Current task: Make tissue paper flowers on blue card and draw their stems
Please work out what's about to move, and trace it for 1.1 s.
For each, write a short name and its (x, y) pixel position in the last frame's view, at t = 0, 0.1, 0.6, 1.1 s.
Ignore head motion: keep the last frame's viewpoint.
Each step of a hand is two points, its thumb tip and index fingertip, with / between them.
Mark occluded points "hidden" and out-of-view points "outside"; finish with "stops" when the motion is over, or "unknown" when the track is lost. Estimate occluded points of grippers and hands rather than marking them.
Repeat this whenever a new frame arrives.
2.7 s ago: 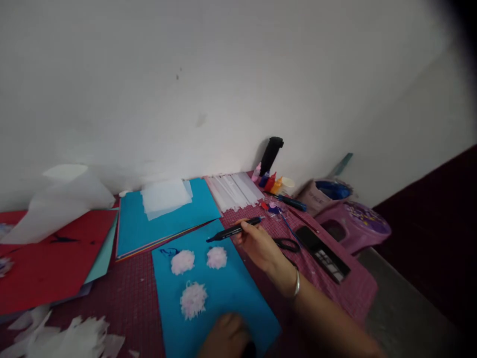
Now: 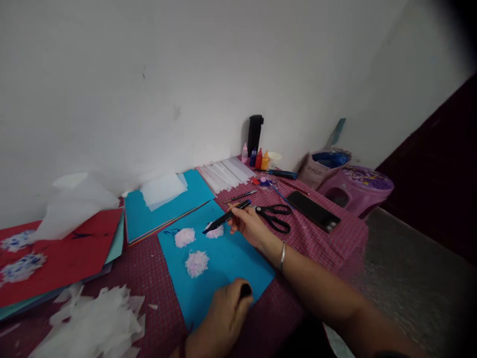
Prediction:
black marker pen: (227, 216) (227, 218) (219, 224) (221, 230)
black marker cap: (245, 291) (238, 278) (219, 338) hidden
left hand: (250, 295)/(252, 299) (244, 282)/(247, 284) (222, 338)/(227, 329) (246, 335)/(240, 332)
right hand: (231, 208)/(228, 213) (231, 210)/(227, 214) (223, 227)/(215, 220) (225, 222)/(219, 224)

